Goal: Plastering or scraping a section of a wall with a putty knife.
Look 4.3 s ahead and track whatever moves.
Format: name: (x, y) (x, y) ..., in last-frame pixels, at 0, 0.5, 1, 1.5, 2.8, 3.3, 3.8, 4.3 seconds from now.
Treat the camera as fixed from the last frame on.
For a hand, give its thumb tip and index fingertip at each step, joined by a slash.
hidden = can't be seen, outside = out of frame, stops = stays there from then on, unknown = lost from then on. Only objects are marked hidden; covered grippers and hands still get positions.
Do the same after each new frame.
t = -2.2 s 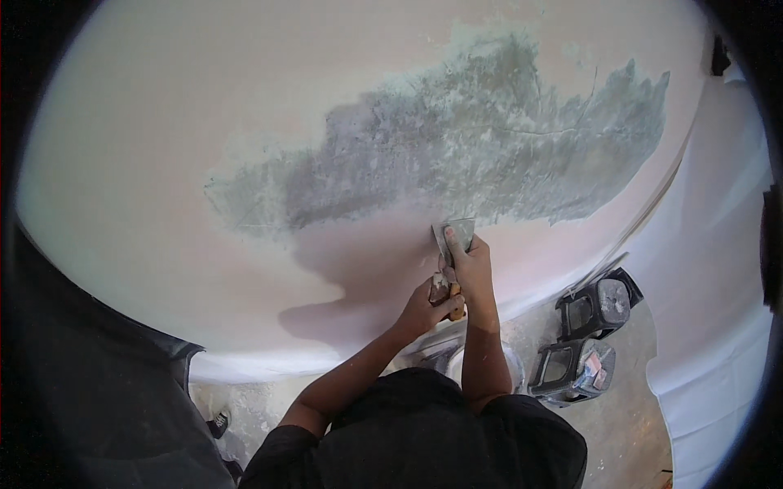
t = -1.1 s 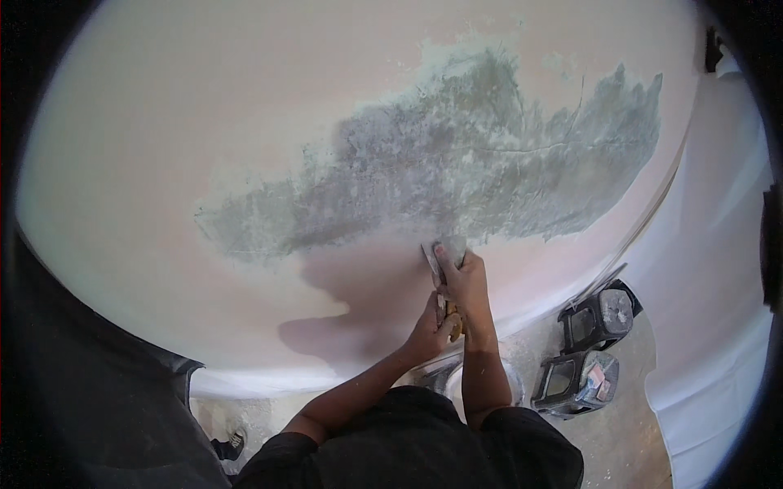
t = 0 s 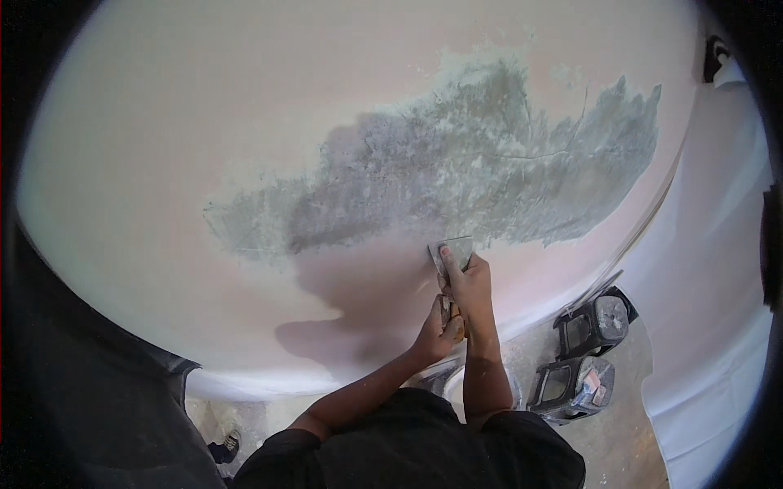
left hand: (459, 320)/(457, 300) (458, 320)/(453, 289) (462, 322)/(456, 293) (462, 319)/(458, 293) (460, 308)/(454, 278) (459, 325)/(456, 303) (453, 321)/(447, 295) (457, 319)/(453, 294)

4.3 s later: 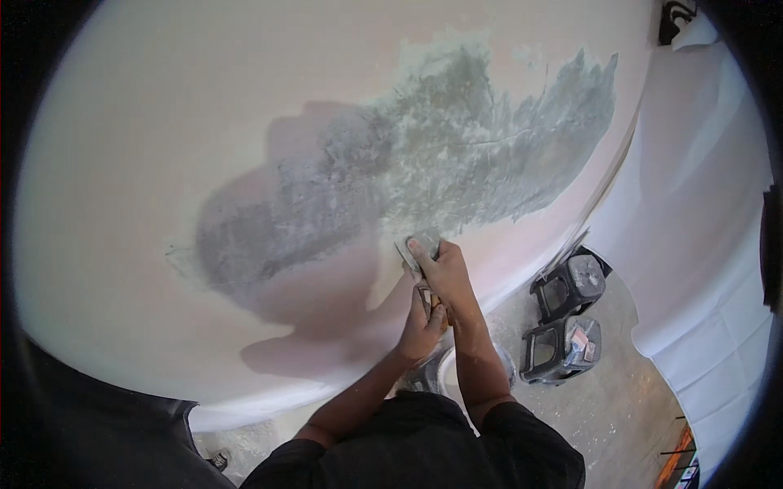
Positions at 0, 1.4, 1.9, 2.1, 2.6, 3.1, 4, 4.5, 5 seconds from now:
putty knife with orange handle: (423, 274) (421, 264) (421, 267) (420, 254) (413, 281) (411, 280) (412, 281) (415, 276) (417, 268)
small plaster-covered scraper piece: (425, 301) (420, 301) (422, 301) (417, 291) (410, 317) (401, 315) (405, 315) (408, 309) (406, 301)
left hand: (440, 307)/(431, 284) (437, 309)/(428, 283) (441, 307)/(430, 280) (435, 303)/(423, 273) (424, 324)/(418, 300) (416, 319)/(413, 309) (419, 318)/(416, 312) (422, 311)/(418, 306) (420, 302)/(415, 297)
right hand: (411, 241)/(412, 260) (409, 241)/(413, 260) (406, 246)/(412, 264) (407, 233)/(411, 252) (402, 252)/(403, 270) (404, 251)/(399, 268) (407, 251)/(403, 269) (407, 246)/(404, 265) (413, 237)/(406, 256)

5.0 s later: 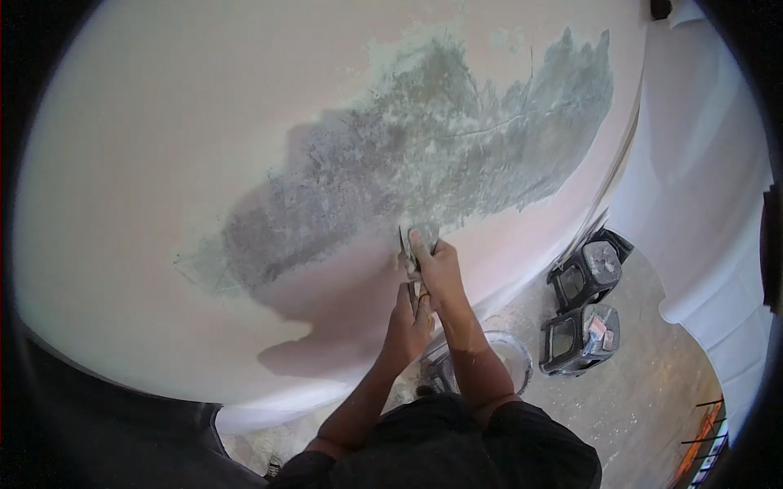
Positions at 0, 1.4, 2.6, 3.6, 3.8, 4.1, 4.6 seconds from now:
putty knife with orange handle: (421, 263) (420, 269) (418, 271) (433, 296) (444, 246) (426, 260) (430, 281)
small plaster-covered scraper piece: (412, 297) (416, 304) (415, 302) (412, 325) (404, 317) (401, 330) (406, 335)
left hand: (426, 297)/(421, 293) (429, 305)/(424, 299) (428, 302)/(423, 289) (424, 324)/(424, 316) (416, 320)/(415, 314) (414, 336)/(414, 330) (422, 338)/(422, 326)
right hand: (415, 232)/(410, 252) (410, 241)/(409, 261) (407, 240)/(405, 259) (431, 291)/(428, 271) (440, 258)/(441, 228) (427, 276)/(426, 234) (421, 267)/(422, 268)

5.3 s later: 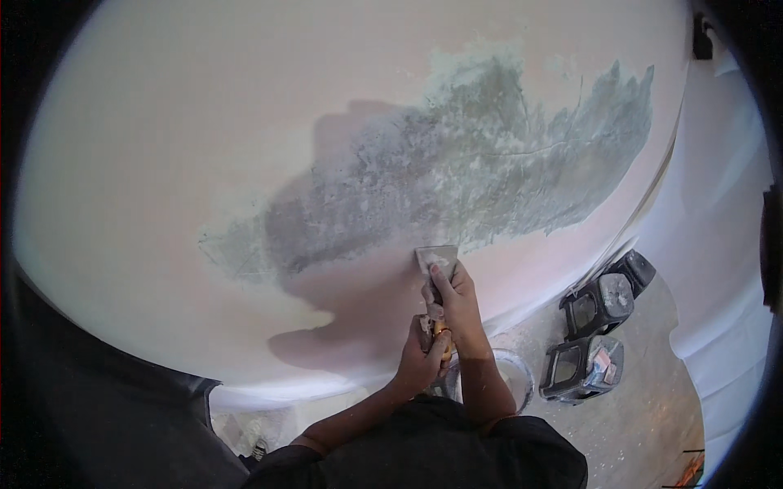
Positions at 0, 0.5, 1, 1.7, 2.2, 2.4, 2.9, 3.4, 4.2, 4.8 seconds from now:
small plaster-covered scraper piece: (425, 331) (429, 331) (429, 327) (430, 320) (431, 323) (433, 323) (436, 322) (439, 323) (441, 320) (415, 325)
left hand: (446, 335)/(437, 328) (449, 333)/(444, 320) (448, 333)/(443, 321) (450, 324)/(445, 314) (450, 325)/(446, 317) (451, 327)/(449, 317) (452, 323)/(448, 313) (454, 321)/(448, 308) (456, 318)/(451, 305) (439, 327)/(431, 320)
right hand: (436, 265)/(433, 267) (436, 263)/(433, 265) (437, 260)/(434, 265) (436, 253)/(434, 260) (437, 258)/(435, 265) (440, 258)/(437, 264) (437, 261)/(435, 265) (440, 258)/(438, 261) (440, 256)/(439, 262) (416, 260)/(416, 267)

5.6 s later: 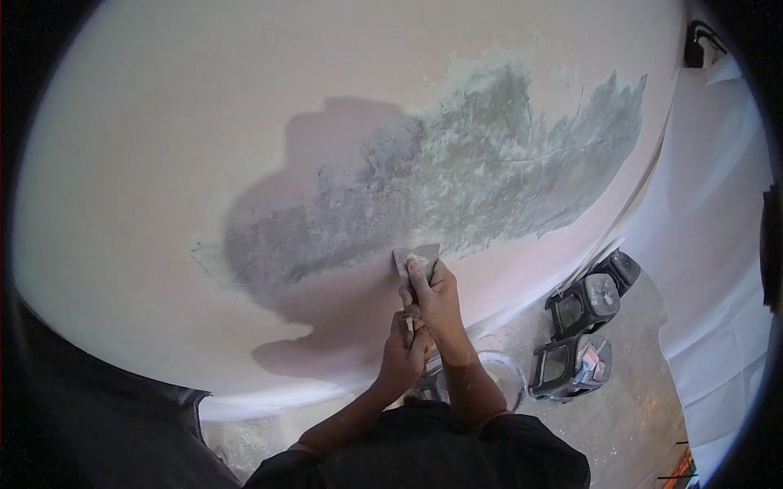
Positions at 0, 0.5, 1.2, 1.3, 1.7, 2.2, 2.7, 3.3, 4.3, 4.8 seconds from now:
putty knife with orange handle: (418, 289) (420, 295) (417, 294) (417, 293) (413, 287) (415, 284) (420, 288) (421, 289) (444, 297) (463, 304)
small plaster-covered scraper piece: (407, 328) (411, 336) (409, 336) (408, 334) (402, 328) (407, 326) (410, 329) (412, 328) (428, 343) (401, 348)
left hand: (425, 333)/(419, 320) (428, 340)/(424, 328) (426, 339)/(421, 331) (425, 336)/(418, 328) (415, 335)/(409, 322) (424, 331)/(417, 318) (426, 336)/(422, 325) (428, 333)/(422, 323) (445, 346)/(439, 334) (415, 350)/(414, 345)
right hand: (413, 262)/(408, 269) (414, 268)/(410, 277) (413, 268)/(407, 274) (411, 264)/(405, 272) (411, 260)/(406, 273) (413, 260)/(408, 272) (415, 262)/(411, 274) (417, 259)/(412, 273) (438, 277)/(436, 283) (460, 316)/(452, 318)

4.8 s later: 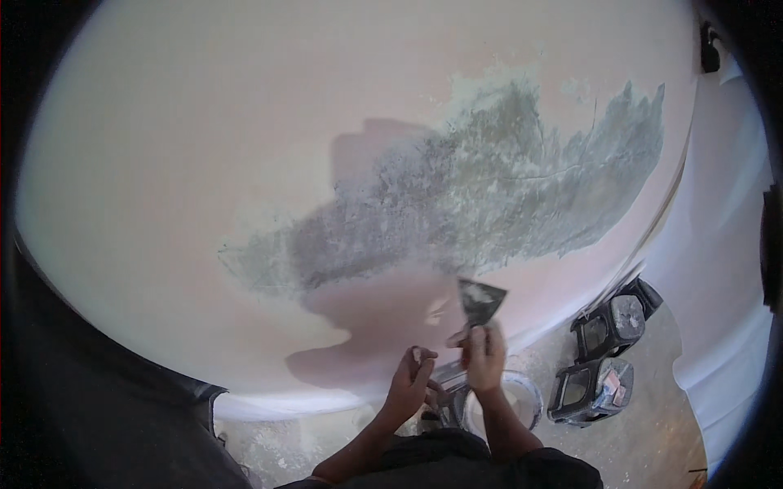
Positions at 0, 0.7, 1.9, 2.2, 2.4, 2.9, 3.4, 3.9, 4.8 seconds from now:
putty knife with orange handle: (478, 318) (472, 268) (628, 219) (406, 336) (450, 332) (465, 324) (474, 301) (467, 307) (470, 312)
small plaster-covered scraper piece: (416, 358) (370, 456) (303, 439) (304, 385) (335, 356) (351, 334) (354, 342) (363, 351) (364, 352)
left hand: (429, 360)/(429, 356) (385, 455)/(384, 452) (320, 448)/(313, 442) (317, 396)/(310, 391) (343, 371)/(340, 359) (356, 349)/(353, 332) (361, 355)/(357, 341) (368, 363)/(366, 353) (371, 365)/(369, 354)
right hand: (475, 330)/(467, 331) (462, 270)/(478, 229) (606, 222)/(605, 217) (426, 357)/(419, 350) (442, 355)/(445, 330) (461, 321)/(464, 317) (454, 298)/(456, 294) (467, 298)/(460, 302) (468, 300)/(463, 309)

